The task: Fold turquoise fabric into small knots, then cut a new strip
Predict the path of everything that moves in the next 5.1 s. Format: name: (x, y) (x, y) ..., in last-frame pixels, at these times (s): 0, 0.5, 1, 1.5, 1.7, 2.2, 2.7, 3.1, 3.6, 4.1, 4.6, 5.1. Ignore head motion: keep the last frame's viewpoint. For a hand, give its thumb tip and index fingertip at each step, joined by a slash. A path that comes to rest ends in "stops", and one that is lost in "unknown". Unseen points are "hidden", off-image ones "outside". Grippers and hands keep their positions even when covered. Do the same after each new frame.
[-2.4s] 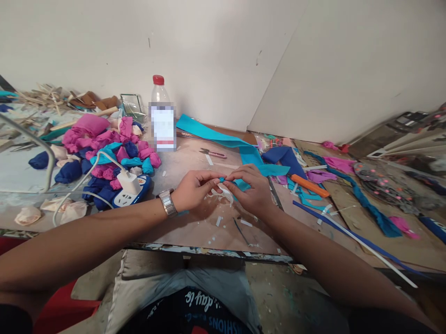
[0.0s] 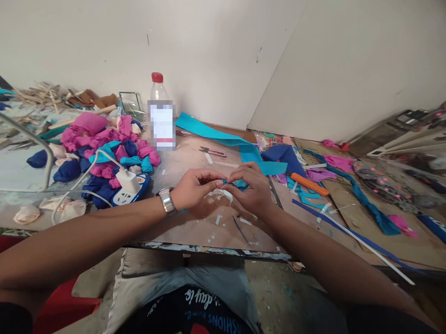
left hand: (227, 183)/(228, 181) (223, 177)/(224, 177) (224, 182)/(225, 177) (225, 184)/(216, 178) (225, 182)/(217, 181) (224, 180)/(219, 183) (224, 184)/(220, 186) (223, 187)/(220, 189) (224, 182)/(220, 173) (222, 178)/(223, 177) stops
right hand: (220, 184)/(229, 184) (222, 181)/(226, 182) (222, 180)/(227, 181) (226, 179)/(225, 176) (225, 179)/(226, 177) (226, 180)/(226, 179) (226, 181)/(225, 179) (224, 182)/(224, 180) (221, 182)/(219, 179) (224, 181)/(226, 180) stops

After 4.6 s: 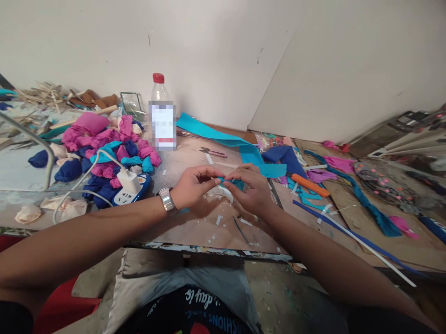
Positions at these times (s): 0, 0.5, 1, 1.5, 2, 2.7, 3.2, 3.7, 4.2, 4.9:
left hand: (224, 181)/(224, 177) (226, 182)/(225, 174) (225, 181)/(226, 174) (223, 181)/(230, 173) (223, 180)/(226, 177) (222, 179)/(223, 178) (223, 180)/(223, 173) (225, 183)/(229, 175) (225, 182)/(227, 164) (227, 181)/(219, 184)
right hand: (223, 182)/(225, 182) (223, 181)/(228, 181) (221, 183)/(227, 181) (223, 180)/(227, 181) (223, 180)/(227, 181) (224, 180)/(226, 180) (224, 180)/(227, 180) (221, 181)/(227, 181) (221, 183)/(220, 178) (229, 180)/(232, 175)

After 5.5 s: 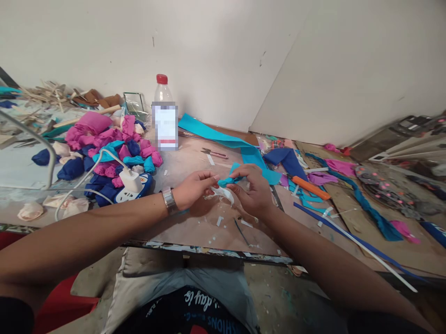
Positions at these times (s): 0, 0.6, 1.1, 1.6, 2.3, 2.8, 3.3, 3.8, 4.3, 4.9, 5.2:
left hand: (225, 175)/(218, 183) (225, 181)/(222, 177) (225, 178)/(223, 178) (228, 183)/(223, 178) (226, 182)/(223, 177) (228, 184)/(224, 178) (226, 180)/(222, 175) (227, 186)/(227, 177) (222, 185)/(231, 169) (224, 184)/(228, 167) (224, 184)/(228, 172)

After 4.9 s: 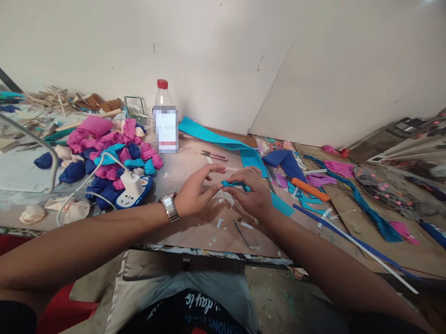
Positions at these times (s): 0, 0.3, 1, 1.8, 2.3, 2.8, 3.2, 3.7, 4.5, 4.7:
small turquoise fabric strip: (233, 186) (232, 186) (228, 185) (228, 184) (226, 187) (227, 188) (225, 191) stops
left hand: (224, 186)/(227, 170) (224, 186)/(227, 175) (223, 183)/(223, 177) (227, 186)/(228, 177) (223, 181)/(224, 172) (225, 186)/(229, 174) (222, 184)/(227, 173) (222, 190)/(231, 174) (223, 183)/(226, 182) (222, 182)/(225, 182)

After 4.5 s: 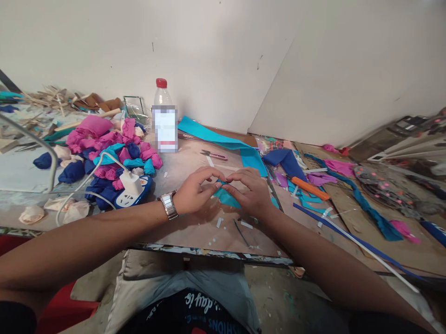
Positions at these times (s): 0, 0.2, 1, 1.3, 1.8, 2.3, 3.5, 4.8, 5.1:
small turquoise fabric strip: (224, 192) (224, 192) (225, 191) (226, 190) (225, 187) (225, 185) (221, 177) (232, 178) (227, 181)
left hand: (222, 183)/(225, 182) (222, 182)/(224, 181) (222, 183)/(224, 182) (223, 186)/(224, 183) (221, 182)/(222, 177) (223, 186)/(228, 176) (219, 189)/(227, 164) (227, 183)/(222, 176) (230, 189)/(226, 181)
right hand: (222, 185)/(225, 183) (222, 185)/(226, 184) (224, 185)/(227, 187) (223, 185)/(227, 187) (224, 184)/(227, 186) (220, 186)/(226, 185) (221, 194)/(217, 187) (223, 187)/(225, 179) (221, 193)/(221, 182)

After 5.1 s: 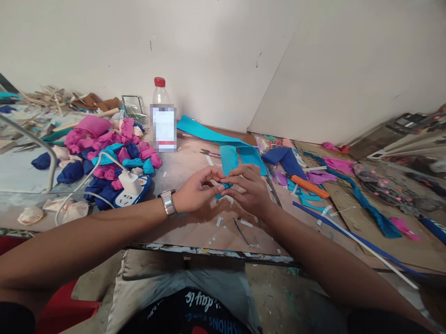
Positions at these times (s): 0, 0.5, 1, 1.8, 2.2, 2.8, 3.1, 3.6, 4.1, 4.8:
small turquoise fabric strip: (226, 180) (223, 183) (223, 190) (225, 188) (226, 188) (224, 187) (224, 188) (224, 189) (223, 186) (231, 175)
left hand: (230, 188)/(225, 179) (224, 176)/(223, 175) (223, 178)/(225, 181) (223, 181)/(223, 176) (223, 183)/(225, 177) (221, 180)/(223, 176) (223, 180)/(224, 175) (224, 184)/(228, 173) (222, 182)/(221, 160) (222, 174)/(214, 181)
right hand: (221, 192)/(220, 181) (222, 186)/(227, 183) (222, 187)/(226, 187) (224, 183)/(228, 185) (225, 182)/(228, 184) (224, 184)/(226, 184) (223, 183)/(227, 186) (221, 184)/(227, 185) (220, 186)/(220, 180) (231, 176)/(234, 171)

